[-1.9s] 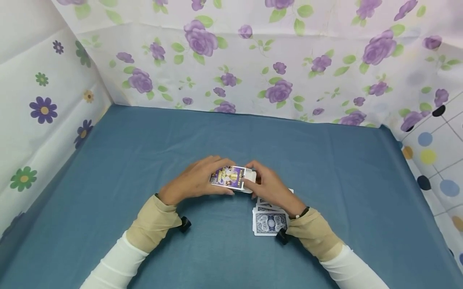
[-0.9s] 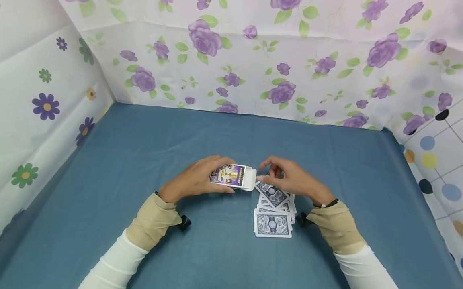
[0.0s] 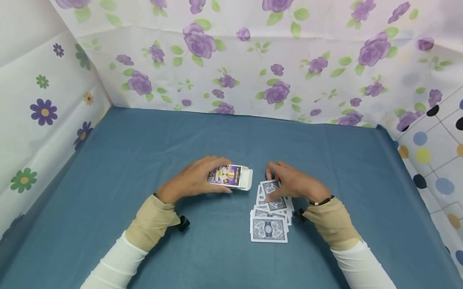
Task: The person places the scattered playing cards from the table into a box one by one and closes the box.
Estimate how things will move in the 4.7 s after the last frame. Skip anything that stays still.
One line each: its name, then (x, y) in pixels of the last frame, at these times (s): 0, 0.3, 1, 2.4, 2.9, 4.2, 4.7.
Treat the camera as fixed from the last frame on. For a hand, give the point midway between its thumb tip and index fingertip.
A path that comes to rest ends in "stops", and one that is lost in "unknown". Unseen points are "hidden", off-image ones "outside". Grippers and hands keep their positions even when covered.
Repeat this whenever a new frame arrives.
blue-backed playing card: (273, 195) (274, 189) (270, 169) (253, 174) (251, 176) hidden hidden
right hand: (265, 188) (271, 177) (272, 160) (254, 169) (248, 171) (240, 181) (241, 181)

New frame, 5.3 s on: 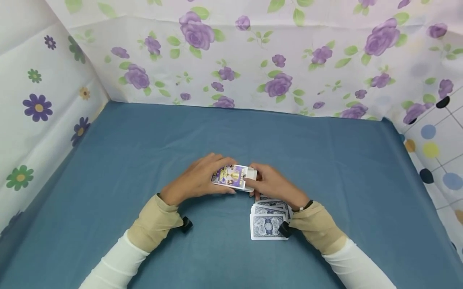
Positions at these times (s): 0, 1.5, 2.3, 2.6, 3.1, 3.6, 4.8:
blue-backed playing card: (269, 226) (269, 226) (270, 224) (270, 218) (273, 213) (284, 181) (261, 171)
right hand: (241, 179) (264, 181) (271, 223) (270, 215) (273, 202) (285, 172) (263, 163)

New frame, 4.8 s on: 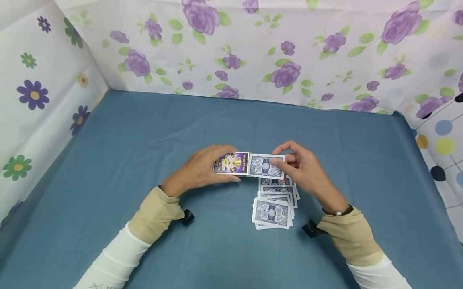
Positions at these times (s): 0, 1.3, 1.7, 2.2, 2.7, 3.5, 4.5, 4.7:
blue-backed playing card: (266, 166) (262, 171) (262, 171) (260, 170) (257, 171) (257, 173) hidden hidden
right hand: (269, 157) (262, 162) (263, 159) (265, 159) (258, 162) (255, 164) stops

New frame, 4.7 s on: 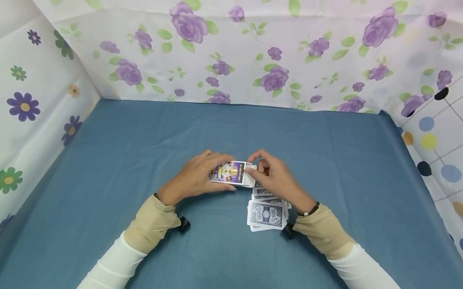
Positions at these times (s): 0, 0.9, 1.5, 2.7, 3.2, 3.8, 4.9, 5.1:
blue-backed playing card: (266, 214) (266, 214) (266, 206) (270, 172) (261, 173) (260, 175) (253, 177) (252, 177)
right hand: (245, 166) (269, 206) (271, 200) (270, 171) (262, 170) (259, 171) (248, 169) (251, 164)

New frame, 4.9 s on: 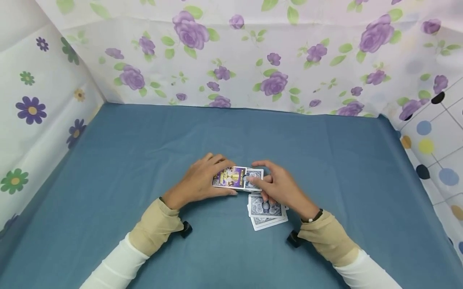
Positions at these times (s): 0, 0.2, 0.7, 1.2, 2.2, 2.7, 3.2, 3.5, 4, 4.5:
right hand: (248, 171) (251, 166) (251, 169) (248, 171) (246, 179) (246, 176) (262, 177) (271, 184) (270, 201) (269, 201)

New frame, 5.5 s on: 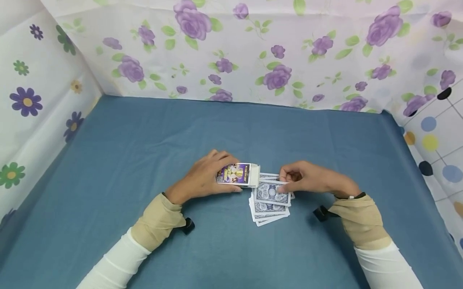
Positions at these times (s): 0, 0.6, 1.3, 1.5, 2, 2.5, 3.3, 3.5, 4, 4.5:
blue-backed playing card: (273, 193) (280, 163) (265, 178) (266, 177) (265, 178) (266, 174) (260, 176) (258, 178) (255, 177) hidden
right hand: (280, 187) (284, 164) (267, 174) (267, 173) (265, 169) (267, 167) (268, 171) (266, 173) (260, 173) (253, 174)

